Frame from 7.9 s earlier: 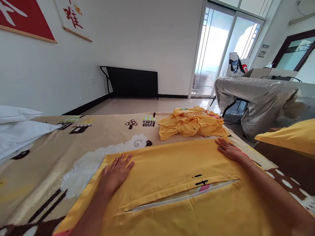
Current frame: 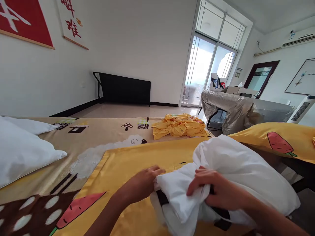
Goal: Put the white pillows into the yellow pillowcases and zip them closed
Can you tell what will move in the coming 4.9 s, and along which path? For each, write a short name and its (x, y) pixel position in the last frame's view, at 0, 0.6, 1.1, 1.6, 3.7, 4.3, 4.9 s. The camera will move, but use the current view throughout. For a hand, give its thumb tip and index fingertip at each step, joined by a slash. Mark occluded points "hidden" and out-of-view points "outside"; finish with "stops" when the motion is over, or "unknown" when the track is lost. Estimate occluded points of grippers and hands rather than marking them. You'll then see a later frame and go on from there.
white pillow: (231, 180) (226, 173) (227, 170) (232, 164) (221, 169) (221, 174) (219, 158)
yellow carrot-print pillowcase: (148, 184) (158, 207) (158, 207) (158, 207) hidden (142, 186) (166, 202)
left hand: (155, 184)/(163, 180) (169, 165)/(161, 171) (167, 165)/(161, 172) (157, 157)/(157, 155) unknown
right hand: (199, 197)/(189, 198) (179, 173)/(173, 156) (180, 175)/(183, 148) (192, 154)/(196, 149) (168, 204)/(178, 187) (164, 221)/(176, 200) (159, 160)/(167, 156)

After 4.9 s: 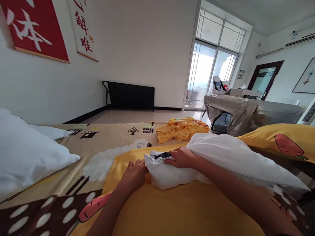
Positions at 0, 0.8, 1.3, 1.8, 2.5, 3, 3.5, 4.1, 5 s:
white pillow: (224, 161) (225, 161) (228, 161) (233, 172) (234, 168) (243, 169) (242, 171) (238, 178) (243, 182)
yellow carrot-print pillowcase: (172, 203) (178, 209) (186, 213) (193, 225) (191, 222) (202, 222) (200, 216) (190, 230) (189, 217)
left hand: (138, 173)/(147, 174) (157, 171)/(166, 162) (155, 169)/(159, 161) (154, 161)/(155, 162) (145, 171)/(146, 169) (163, 156)/(161, 157) (164, 159)/(162, 160) (163, 166)/(161, 164) (168, 165)/(169, 162)
right hand: (165, 162)/(173, 158) (163, 180)/(165, 175) (160, 179)/(162, 175) (160, 191)/(164, 188) (162, 172)/(164, 164) (164, 169)/(162, 163) (161, 175)/(158, 170) (185, 163)/(183, 164) (172, 159)/(171, 153)

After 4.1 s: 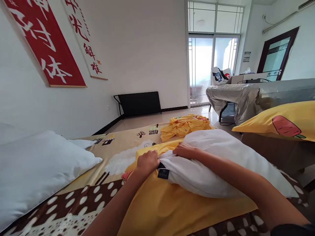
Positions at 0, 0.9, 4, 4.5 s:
white pillow: (221, 164) (228, 167) (217, 157) (217, 157)
yellow carrot-print pillowcase: (165, 200) (162, 191) (161, 181) (163, 176)
left hand: (155, 160)/(155, 158) (159, 158)/(161, 156) (149, 158)/(146, 157) (132, 155)/(136, 158)
right hand: (177, 155)/(177, 157) (167, 153)/(166, 149) (164, 171)/(164, 172) (173, 161)/(177, 160)

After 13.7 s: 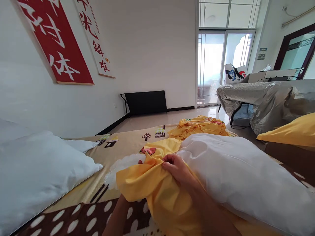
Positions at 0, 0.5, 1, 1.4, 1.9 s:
yellow carrot-print pillowcase: (162, 187) (160, 180) (161, 181) (161, 179) (152, 186)
right hand: (163, 168)/(163, 169) (144, 233)/(152, 218) (151, 235)/(156, 223) (149, 220)/(156, 209) (158, 177)/(159, 180)

